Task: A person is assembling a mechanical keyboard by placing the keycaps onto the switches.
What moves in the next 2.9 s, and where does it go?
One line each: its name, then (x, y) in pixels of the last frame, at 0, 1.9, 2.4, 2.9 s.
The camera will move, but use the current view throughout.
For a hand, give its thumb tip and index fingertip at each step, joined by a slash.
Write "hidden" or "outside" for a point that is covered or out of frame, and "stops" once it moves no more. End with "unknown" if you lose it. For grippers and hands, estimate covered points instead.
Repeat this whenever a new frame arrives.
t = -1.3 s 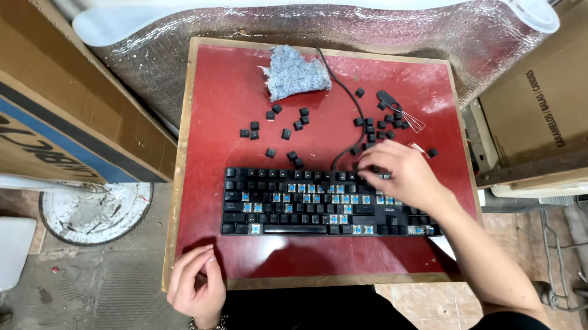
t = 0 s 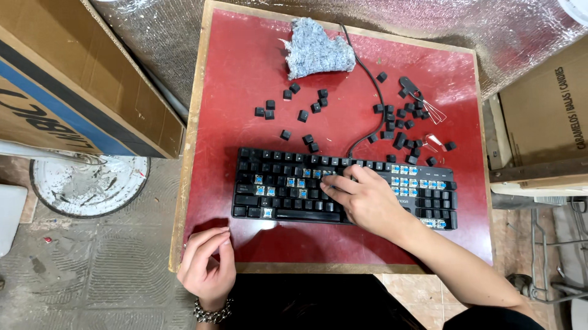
right hand: (345, 189)/(324, 184) (493, 164)/(472, 174) (490, 166)/(470, 174) (493, 166)/(475, 168)

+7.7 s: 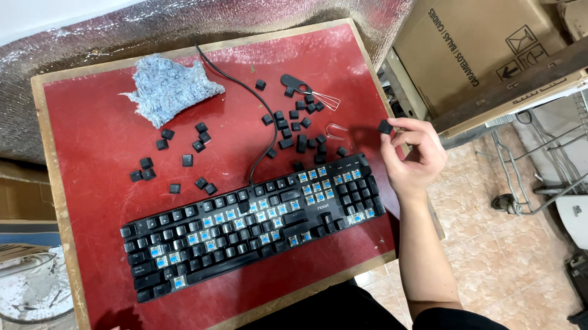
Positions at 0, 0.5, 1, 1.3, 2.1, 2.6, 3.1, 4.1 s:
black keycap: (385, 127) (389, 126) (388, 126) (400, 125) (401, 127) (402, 128) (405, 128) (372, 227)
right hand: (383, 127)/(392, 144) (389, 128)/(398, 143) (388, 127)/(398, 141) (400, 130)/(406, 141) (386, 137)/(371, 128) (402, 136)/(398, 135) (405, 133)/(415, 145) (373, 232)/(386, 243)

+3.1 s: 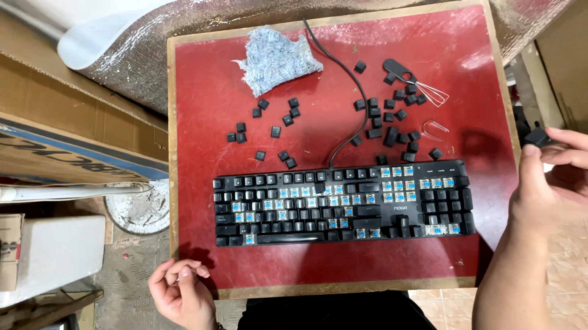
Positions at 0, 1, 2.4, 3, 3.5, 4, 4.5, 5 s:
black keycap: (536, 138) (455, 241) (452, 272) (443, 271) (440, 271) (434, 268) stops
black keycap: hidden hidden hidden hidden hidden (277, 234) (279, 211) (311, 192)
left hand: (184, 267)/(173, 264) (188, 264)/(174, 258) (418, 180)/(425, 174) (415, 208)/(435, 198) (403, 231)/(406, 221) (279, 243)/(278, 237) (283, 219)/(279, 216) (308, 201)/(310, 196)
right hand: (533, 143)/(545, 161) (454, 246)/(468, 262) (451, 277)/(464, 291) (441, 276)/(451, 283) (441, 276)/(449, 282) (432, 273)/(441, 279) (433, 267)/(441, 273) (434, 272)/(442, 274)

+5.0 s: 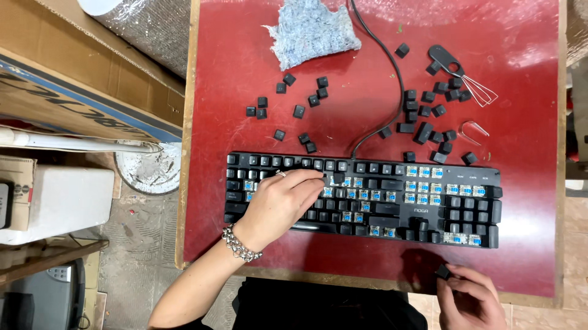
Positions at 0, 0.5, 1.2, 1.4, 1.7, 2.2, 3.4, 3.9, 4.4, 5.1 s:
black keycap: (443, 272) (445, 275) (443, 276) (445, 276) (445, 276) (445, 277) (368, 283) (251, 235) (243, 238) (244, 237)
black keycap: (324, 181) (329, 178) (336, 177) hidden hidden hidden (323, 175) stops
left hand: (320, 190)/(322, 185) (317, 189)/(325, 180) (320, 182)/(327, 187) (319, 181)/(323, 186) (328, 181)/(320, 181) (312, 177)/(311, 189) (328, 281)/(335, 245) (258, 244)/(251, 229) (249, 245)/(240, 231) (250, 244)/(241, 230)
right hand: (439, 279)/(447, 282) (441, 280)/(451, 287) (439, 279)/(452, 287) (441, 280)/(453, 288) (441, 281)/(453, 288) (441, 280)/(453, 289) (370, 292)/(373, 295) (332, 212)/(334, 205) (339, 181)/(336, 172) (330, 183)/(331, 176)

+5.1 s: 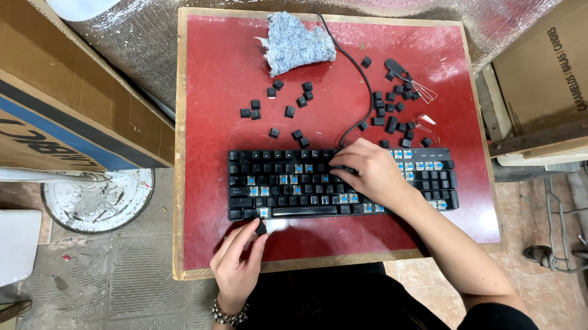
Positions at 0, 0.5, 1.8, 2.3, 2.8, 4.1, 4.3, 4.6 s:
black keycap: (260, 228) (260, 228) (262, 228) (264, 229) (264, 228) (253, 228) (248, 234) (246, 238)
left hand: (266, 234)/(257, 220) (266, 234)/(257, 219) (268, 236)/(258, 222) (269, 237)/(261, 223) (269, 236)/(261, 222) (257, 233)/(248, 222) (253, 236)/(242, 228) (247, 237)/(241, 231)
right hand: (331, 171)/(331, 164) (330, 168)/(330, 165) (331, 168)/(331, 166) (334, 171)/(332, 164) (334, 168)/(334, 162) (410, 164)/(413, 164) (406, 165)/(408, 166) (385, 157)/(385, 158)

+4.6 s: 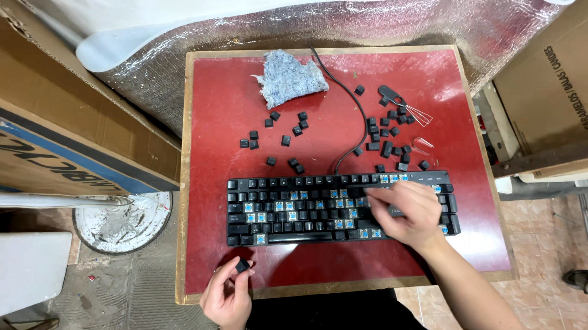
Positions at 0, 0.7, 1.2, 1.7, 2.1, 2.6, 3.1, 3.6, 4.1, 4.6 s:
black keycap: (286, 140) (286, 140) (286, 140) (286, 140) (286, 140) (286, 140) (286, 140) (286, 140) (286, 145) (294, 157)
black keycap: (302, 116) (298, 152) (293, 183) (290, 204) (289, 204) (292, 205) hidden hidden hidden hidden
left hand: (244, 265)/(237, 259) (234, 275)/(229, 264) (241, 276)/(232, 264) (243, 276)/(234, 264) (244, 276)/(235, 264) (245, 275)/(237, 263) (244, 273)/(236, 262) (244, 268)/(234, 259) stops
right hand: (371, 187)/(370, 188) (299, 115)/(310, 113) (293, 184)/(289, 177) (291, 214)/(288, 208) (290, 214)/(287, 211) (297, 215)/(290, 208) (321, 178)/(316, 173) (288, 144)/(289, 134) (296, 153)/(286, 139) (298, 160)/(295, 154)

